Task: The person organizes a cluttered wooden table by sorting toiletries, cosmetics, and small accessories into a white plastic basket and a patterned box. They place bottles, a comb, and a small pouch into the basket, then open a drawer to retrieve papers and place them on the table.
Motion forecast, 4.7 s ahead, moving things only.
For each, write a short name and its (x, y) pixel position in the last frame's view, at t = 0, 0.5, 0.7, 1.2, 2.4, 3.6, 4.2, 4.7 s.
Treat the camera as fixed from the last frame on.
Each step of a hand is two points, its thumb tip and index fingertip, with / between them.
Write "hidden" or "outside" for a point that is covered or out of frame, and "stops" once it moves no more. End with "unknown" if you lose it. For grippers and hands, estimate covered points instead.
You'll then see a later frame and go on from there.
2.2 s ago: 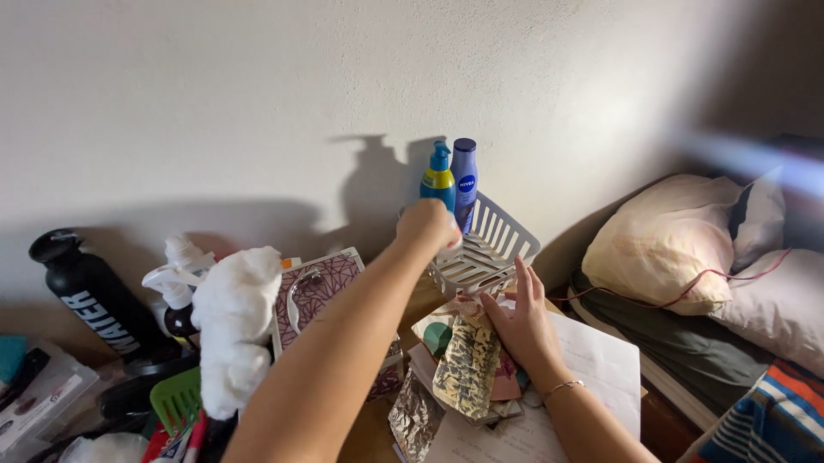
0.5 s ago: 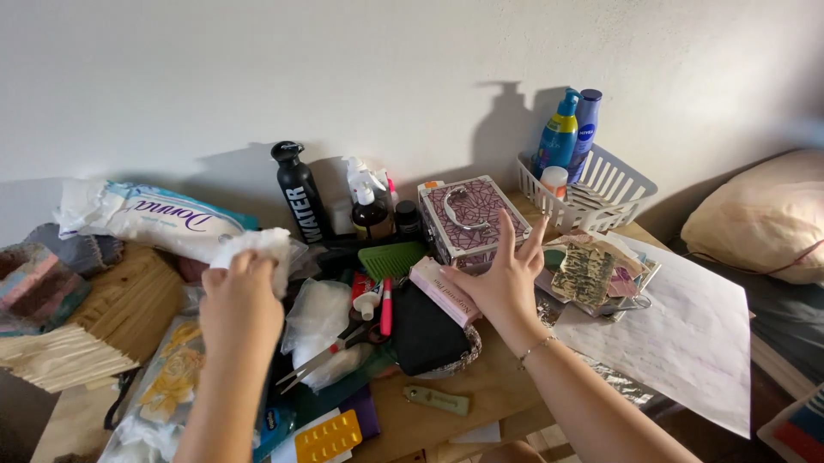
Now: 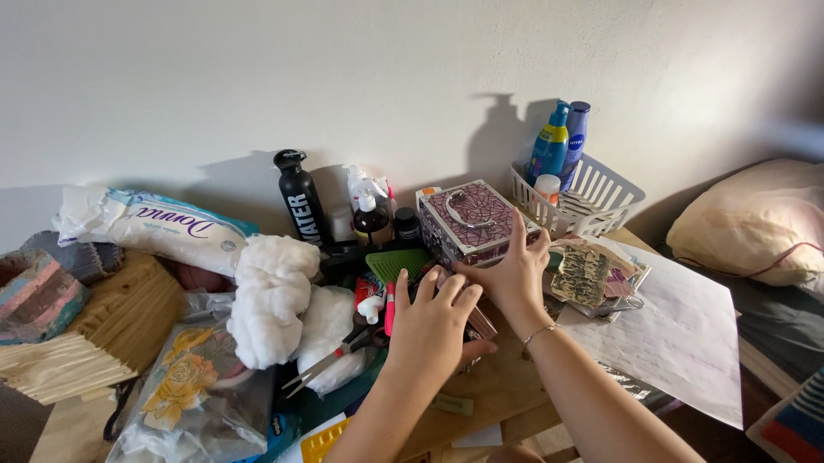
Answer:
pink patterned vanity case: (476, 229) (483, 220) (501, 187) (545, 172) (579, 249) (616, 251) (538, 235) (505, 208)
round blue Nivea tin: hidden hidden (454, 217) (454, 217) (463, 215) (407, 240) (354, 277) (354, 277)
left hand: (493, 340)/(477, 288) (479, 325)/(458, 305) (437, 254)/(426, 245) (430, 216)/(428, 193) (457, 223)/(449, 212) (424, 267)/(384, 225) (466, 201)/(429, 186) (494, 213)/(456, 182)
right hand: (456, 262)/(516, 210) (495, 209)/(535, 185) (521, 166)/(562, 163) (575, 151)/(619, 140) (596, 253)/(636, 217) (646, 264)/(690, 218) (584, 221)/(605, 190) (537, 172)/(542, 150)

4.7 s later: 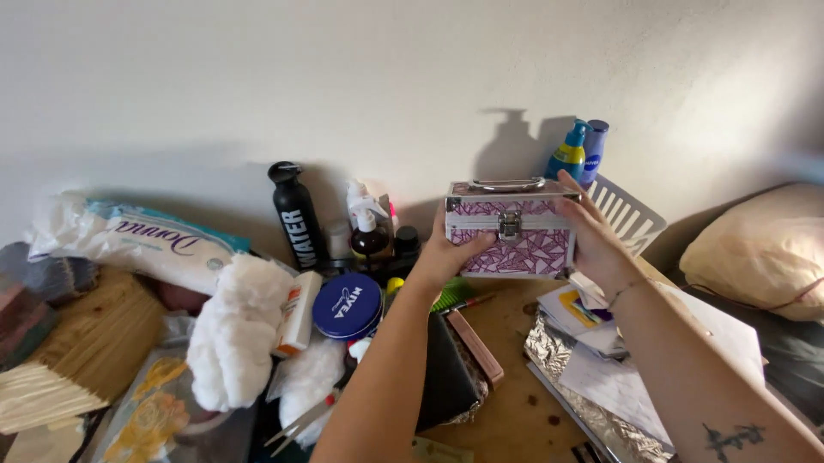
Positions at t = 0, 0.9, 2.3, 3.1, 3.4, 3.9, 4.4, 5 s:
pink patterned vanity case: (510, 231) (487, 219) (480, 215) (477, 214) (479, 212) (483, 215) (493, 213) (493, 213)
small black bottle: (407, 243) (407, 243) (407, 243) (407, 243) (407, 243) (407, 243) (399, 243) (423, 216)
left hand: (499, 240)/(458, 201) (471, 248)/(436, 209) (468, 255)/(439, 216) (468, 249)/(438, 212) (468, 250)/(439, 211) (452, 226)/(417, 185) (349, 269)/(356, 256) (341, 283)/(344, 271)
right hand: (547, 198)/(553, 172) (515, 208)/(550, 193) (508, 255)/(516, 219) (561, 243)/(555, 243) (561, 240)/(556, 242) (481, 263)/(501, 222) (409, 259)/(410, 224) (422, 207)/(428, 186)

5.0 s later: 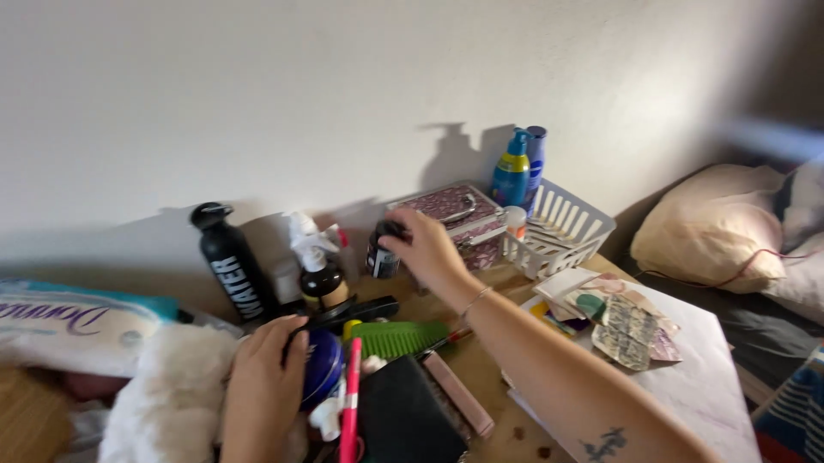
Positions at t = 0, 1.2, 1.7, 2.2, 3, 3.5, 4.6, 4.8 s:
small black bottle: (385, 250) (545, 213) (551, 209) stops
white and pink tube: (329, 250) (329, 250) (333, 242) (336, 235) (410, 208) (555, 197) (541, 168) (541, 181)
right hand: (382, 240)/(386, 216) (546, 208)/(542, 192) (489, 158)/(489, 140) (357, 245)/(332, 215) (417, 191)/(415, 182) (566, 178)/(565, 171) (544, 253)/(554, 246) (538, 250)/(549, 256)

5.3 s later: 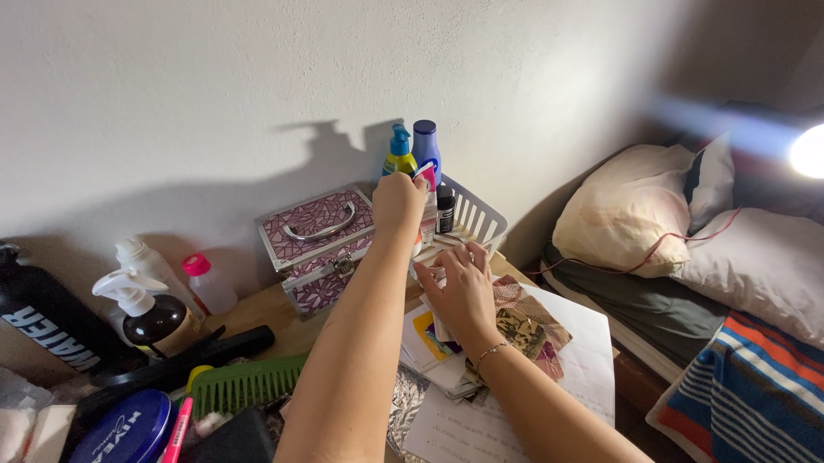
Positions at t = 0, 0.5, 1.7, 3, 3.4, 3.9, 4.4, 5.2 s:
white aerosol can: (151, 268) (151, 268) (125, 270) (454, 213) stops
translucent bottle with pink cap: (209, 283) (209, 283) (209, 283) (209, 283) (209, 283) (172, 294) (92, 318) hidden
left hand: (421, 183)/(409, 191) (419, 183)/(395, 173) (135, 264)/(123, 250) (461, 184)/(451, 177) (272, 169)/(265, 179) (215, 268)/(217, 267) (64, 295)/(58, 269) unknown
right hand: (419, 266)/(438, 274) (414, 271)/(437, 274) (420, 272)/(441, 269) (414, 276)/(427, 275) (412, 276)/(429, 272) (415, 273)/(433, 271) (412, 277)/(423, 267) outside

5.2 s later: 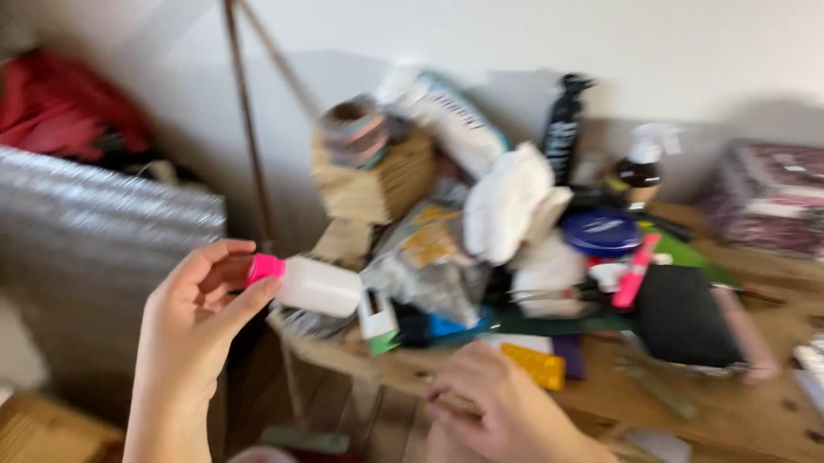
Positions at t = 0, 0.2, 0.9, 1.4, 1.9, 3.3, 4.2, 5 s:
translucent bottle with pink cap: (309, 284) (226, 347) outside outside hidden hidden hidden hidden
brown trigger spray bottle: (635, 176) (635, 176) hidden hidden hidden (647, 180) outside outside
left hand: (273, 283)/(254, 249) (197, 349)/(180, 325) outside outside outside (658, 161)/(631, 133) outside outside
right hand: (426, 407)/(435, 404) outside outside outside outside outside outside outside

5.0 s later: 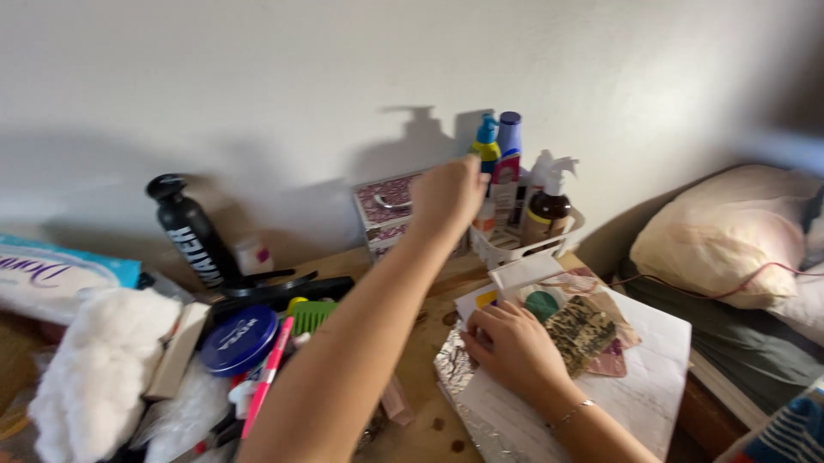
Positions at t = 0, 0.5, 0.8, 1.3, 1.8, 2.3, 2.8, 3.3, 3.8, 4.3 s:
white cotton wad: (100, 370) (100, 370) (100, 370) (100, 370) (100, 370) (100, 370) (100, 370) (100, 370) (100, 370) (143, 332)
white roll-on with purple label: (254, 258) (287, 240) (306, 229) (333, 257) (346, 303) outside outside hidden hidden hidden
left hand: (483, 178)/(466, 186) (240, 251)/(240, 234) (305, 214)/(284, 224) (339, 238)/(326, 230) (356, 295)/(352, 263) outside outside outside outside (178, 371)/(113, 316)
right hand: (464, 336)/(476, 340) (463, 340)/(477, 342) (462, 338)/(475, 343) (461, 331)/(468, 330) (336, 336)/(371, 268) outside outside outside outside (344, 340)/(332, 336)

